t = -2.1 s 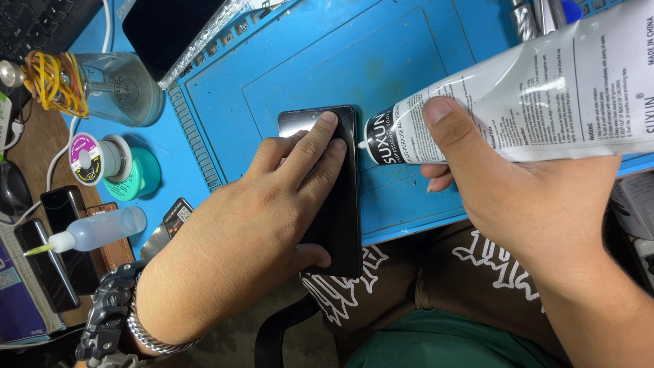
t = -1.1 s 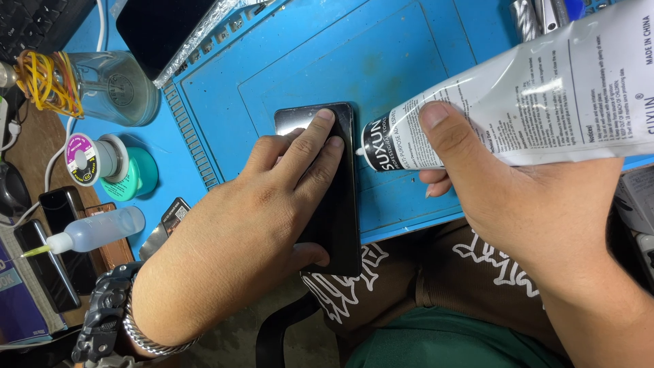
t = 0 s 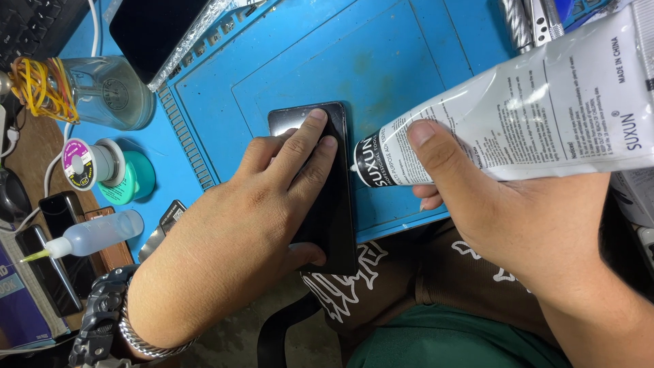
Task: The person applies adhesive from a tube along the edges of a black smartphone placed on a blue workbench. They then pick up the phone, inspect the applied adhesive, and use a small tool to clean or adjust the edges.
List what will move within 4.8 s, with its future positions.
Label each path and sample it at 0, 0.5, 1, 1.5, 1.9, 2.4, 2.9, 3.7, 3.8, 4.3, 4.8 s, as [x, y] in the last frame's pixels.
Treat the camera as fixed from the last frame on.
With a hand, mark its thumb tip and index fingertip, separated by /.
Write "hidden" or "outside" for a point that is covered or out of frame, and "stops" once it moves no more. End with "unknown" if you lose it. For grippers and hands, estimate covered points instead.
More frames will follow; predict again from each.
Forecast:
white SUXUN adhesive tube: [507, 123] [507, 130] [507, 138] [508, 149] [508, 158] [506, 167] [506, 169] [506, 186] [505, 189] [505, 195] [506, 210]
right hand: [423, 125]/[441, 135] [425, 133]/[437, 142] [424, 140]/[437, 147] [424, 151]/[433, 166] [425, 156]/[430, 182] [425, 165]/[424, 200] [425, 168]/[426, 208] [426, 182]/[421, 218] [426, 184]/[421, 223] [429, 189]/[424, 221] [431, 199]/[428, 233]

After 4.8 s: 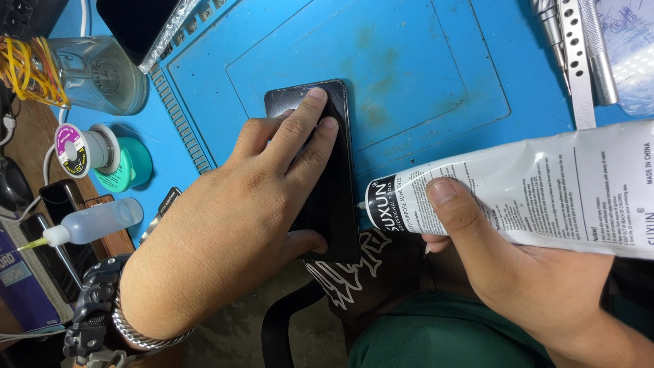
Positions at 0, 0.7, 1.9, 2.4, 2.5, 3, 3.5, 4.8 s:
white SUXUN adhesive tube: [521, 192] [521, 205] [522, 229] [519, 236] [519, 238] [516, 246] [516, 255] [466, 302]
left hand: [313, 254]/[331, 116] [313, 254]/[330, 118] [315, 254]/[330, 119] [314, 254]/[330, 120] [314, 254]/[330, 120] [312, 253]/[328, 121] [311, 255]/[327, 122] [309, 247]/[326, 191]
right hand: [437, 180]/[435, 218] [441, 193]/[441, 212] [441, 220]/[441, 234] [443, 226]/[440, 240] [444, 229]/[443, 237] [438, 242]/[440, 243] [434, 246]/[428, 263] [423, 311]/[429, 343]

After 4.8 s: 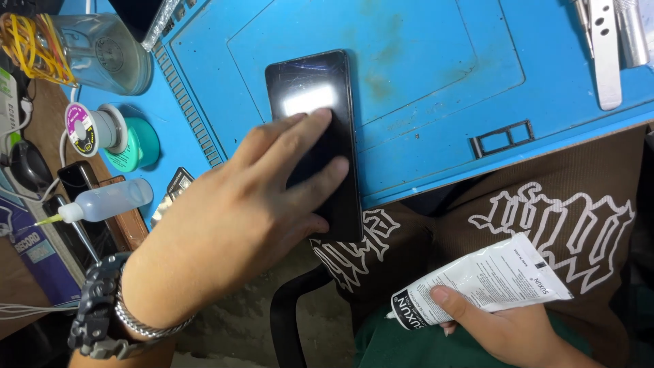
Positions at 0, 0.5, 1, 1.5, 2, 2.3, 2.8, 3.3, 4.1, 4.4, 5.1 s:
black smartphone: [315, 148] [315, 148] [315, 148] [315, 148] [315, 148] [328, 155] [281, 164] [304, 174] [313, 172] [318, 169] [318, 166]
white SUXUN adhesive tube: [480, 284] [487, 278] [490, 275] [488, 273] [491, 271] [492, 268] [496, 268] [480, 262] [503, 256] [521, 257] [574, 195]
left hand: [319, 223]/[336, 165] [334, 239]/[340, 215] [331, 231]/[350, 211] [308, 231]/[352, 212] [331, 192]/[388, 182] [364, 183]/[376, 190] [300, 191]/[308, 203] [328, 176]/[338, 139] [336, 171]/[361, 143] [352, 205]/[381, 162] [368, 212]/[396, 146]
right hand: [435, 292]/[440, 324] [443, 289]/[455, 324] [449, 289]/[459, 320] [448, 287]/[461, 320] [452, 288]/[452, 308] [454, 281]/[458, 307] [460, 279]/[459, 302] [446, 276]/[448, 297] [467, 269]/[474, 306] [482, 273]/[472, 296] [557, 193]/[573, 207]

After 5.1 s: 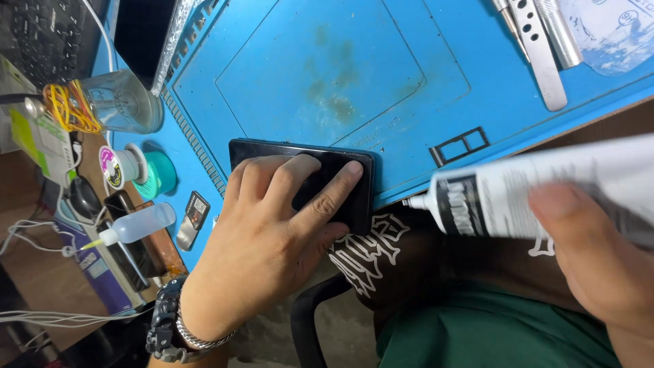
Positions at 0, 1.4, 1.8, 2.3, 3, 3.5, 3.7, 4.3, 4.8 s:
white SUXUN adhesive tube: [562, 194] [523, 133] [521, 137] [508, 140] [491, 147] [490, 147] [485, 148] [499, 152] [504, 155]
right hand: [544, 194]/[563, 207] [499, 116]/[486, 145] [491, 121]/[464, 157] [476, 125]/[442, 153] [459, 130]/[442, 99] [451, 135]/[425, 104] [444, 136]/[427, 88] [460, 132]/[451, 108] [479, 143]/[499, 111]

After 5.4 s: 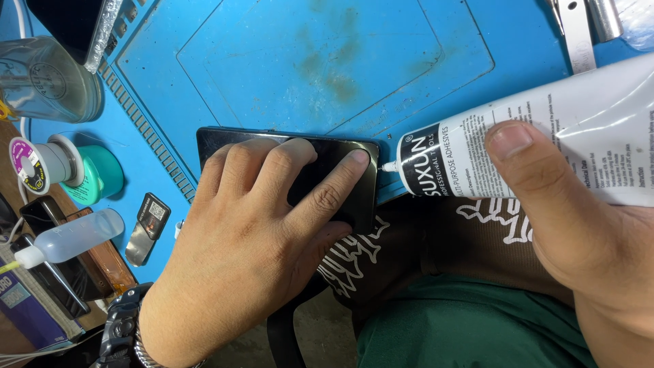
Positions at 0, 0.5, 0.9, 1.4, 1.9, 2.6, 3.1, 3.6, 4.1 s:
white SUXUN adhesive tube: [535, 142] [531, 158] [529, 171] [528, 179] [529, 191] [530, 205] [527, 219] [525, 231] [529, 236]
right hand: [492, 149]/[511, 129] [489, 156]/[491, 164] [497, 162]/[493, 174] [494, 178]/[490, 188] [502, 202]/[487, 195] [484, 228]/[479, 196] [477, 240]/[482, 177] [499, 260]/[473, 220] [487, 238]/[504, 194]

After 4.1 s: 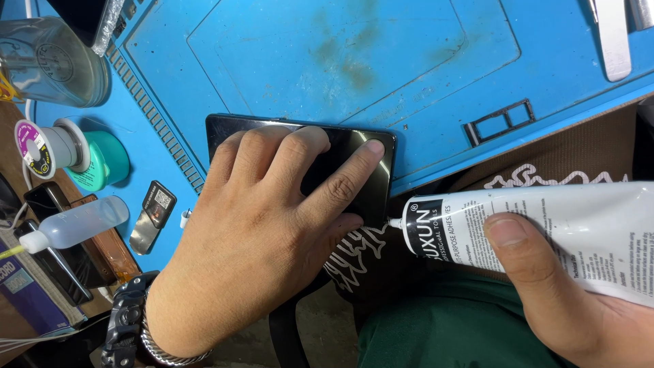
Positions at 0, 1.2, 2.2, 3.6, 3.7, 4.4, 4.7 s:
black smartphone: [299, 170] [283, 193] [311, 155] stops
white SUXUN adhesive tube: [542, 234] [645, 251] [639, 145] [615, 131] [614, 131] [608, 136] [604, 140]
left hand: [353, 212]/[373, 143] [336, 228]/[344, 143] [336, 168]/[393, 125] [323, 175]/[392, 128] stops
right hand: [498, 235]/[516, 191] [610, 246]/[636, 166] [605, 121]/outside [587, 106]/outside [587, 106]/outside [582, 112]/outside [580, 117]/outside

